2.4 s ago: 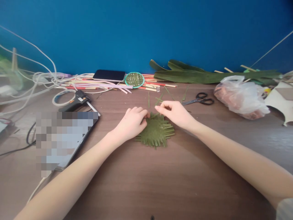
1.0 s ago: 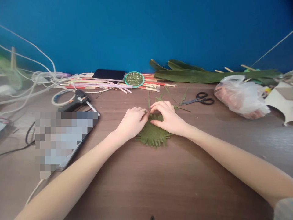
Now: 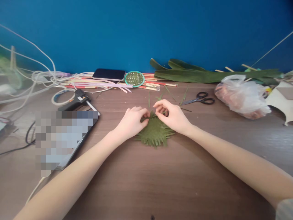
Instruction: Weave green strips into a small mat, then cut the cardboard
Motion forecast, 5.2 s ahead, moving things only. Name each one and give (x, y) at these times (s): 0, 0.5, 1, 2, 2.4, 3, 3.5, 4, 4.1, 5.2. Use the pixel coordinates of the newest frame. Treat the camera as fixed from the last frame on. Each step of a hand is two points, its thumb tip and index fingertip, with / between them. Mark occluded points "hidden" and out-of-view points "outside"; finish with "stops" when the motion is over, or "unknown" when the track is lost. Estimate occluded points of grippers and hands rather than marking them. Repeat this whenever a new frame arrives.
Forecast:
left hand: (145, 120)/(148, 119) (146, 120)/(148, 118) (147, 119)/(150, 119) (151, 116)/(148, 119) stops
right hand: (159, 114)/(154, 109) (158, 117)/(153, 112) (160, 116)/(153, 112) (159, 109)/(152, 109) (155, 120)/(156, 116) (155, 121)/(156, 116) (158, 118)/(156, 117) (157, 118)/(156, 116) (157, 119)/(156, 115) (158, 118)/(157, 120)

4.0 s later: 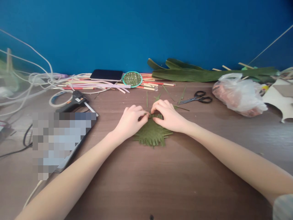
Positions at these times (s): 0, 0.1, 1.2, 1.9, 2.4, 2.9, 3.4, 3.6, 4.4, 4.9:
left hand: (147, 116)/(148, 118) (147, 115)/(148, 118) (147, 115)/(148, 118) (147, 120)/(148, 119) (147, 121)/(149, 119) (147, 121)/(149, 119) (147, 119)/(151, 119) (148, 119)/(152, 119) (153, 117)/(150, 119) (150, 116)/(147, 122)
right hand: (155, 118)/(154, 116) (155, 119)/(154, 115) (156, 118)/(155, 120) (155, 116)/(153, 113) (157, 112)/(156, 114) (158, 116)/(156, 115) (157, 114)/(156, 111) (156, 114)/(156, 112) (151, 112)/(151, 115) (157, 109)/(155, 111)

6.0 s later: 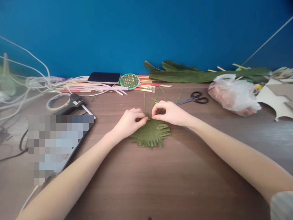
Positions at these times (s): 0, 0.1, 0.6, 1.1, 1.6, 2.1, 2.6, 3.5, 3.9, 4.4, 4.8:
left hand: (147, 118)/(144, 125) (147, 118)/(144, 125) (146, 120)/(149, 120) (146, 122)/(149, 120) (144, 122)/(147, 121) (147, 123)/(152, 121) stops
right hand: (154, 117)/(154, 118) (153, 116)/(154, 116) (151, 110)/(154, 117) (156, 116)/(155, 114) (157, 115)/(158, 115) (158, 117)/(158, 115) (157, 113)/(152, 115) (159, 116)/(154, 116) (161, 116)/(154, 114) (156, 125)/(156, 117) (156, 123)/(156, 117)

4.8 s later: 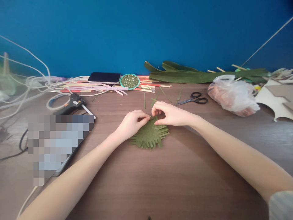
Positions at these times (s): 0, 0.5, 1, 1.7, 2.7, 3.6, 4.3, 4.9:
left hand: (148, 119)/(151, 121) (149, 123)/(151, 120) (150, 126)/(151, 120) (148, 129)/(140, 116) (147, 131)/(141, 118) (148, 131)/(141, 119) (147, 131)/(137, 118) (148, 131)/(137, 119)
right hand: (156, 123)/(156, 117) (155, 114)/(155, 113) (155, 115)/(158, 115) (151, 122)/(152, 116) (149, 123)/(149, 118) (149, 123)/(150, 118) (150, 124)/(154, 117) (150, 123)/(153, 118)

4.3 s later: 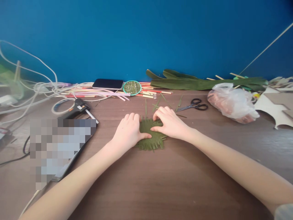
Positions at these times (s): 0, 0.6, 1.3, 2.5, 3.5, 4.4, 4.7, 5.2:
woven green leaf mat: (150, 133) (150, 133) (149, 133) (147, 133) (150, 134) (153, 133) (154, 140) (153, 140)
left hand: (149, 136)/(139, 123) (149, 136)/(140, 124) (141, 133)/(138, 125) (135, 125)/(136, 124) (148, 133)/(145, 124) (158, 143)/(156, 138) (154, 134)/(153, 135) (149, 132)/(152, 135)
right hand: (152, 130)/(156, 122) (152, 129)/(155, 123) (152, 129)/(156, 123) (157, 120)/(156, 120) (155, 125)/(157, 122) (173, 107)/(169, 105) (176, 104)/(173, 105) (170, 106)/(172, 108)

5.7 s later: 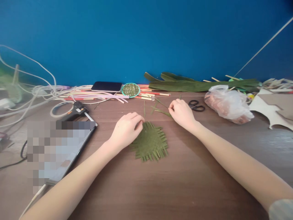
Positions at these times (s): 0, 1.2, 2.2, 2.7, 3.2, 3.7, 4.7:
thin green leaf strip: (163, 104) (155, 105) (152, 106) (148, 112) stops
left hand: (139, 122)/(143, 125) (138, 132)/(147, 135) (144, 134)/(140, 124) (144, 134)/(140, 124) (144, 134)/(141, 124) (144, 134)/(145, 124) (143, 134)/(142, 127)
right hand: (171, 108)/(170, 110) (164, 109)/(161, 108) (160, 112)/(157, 111) (157, 117)/(161, 119) stops

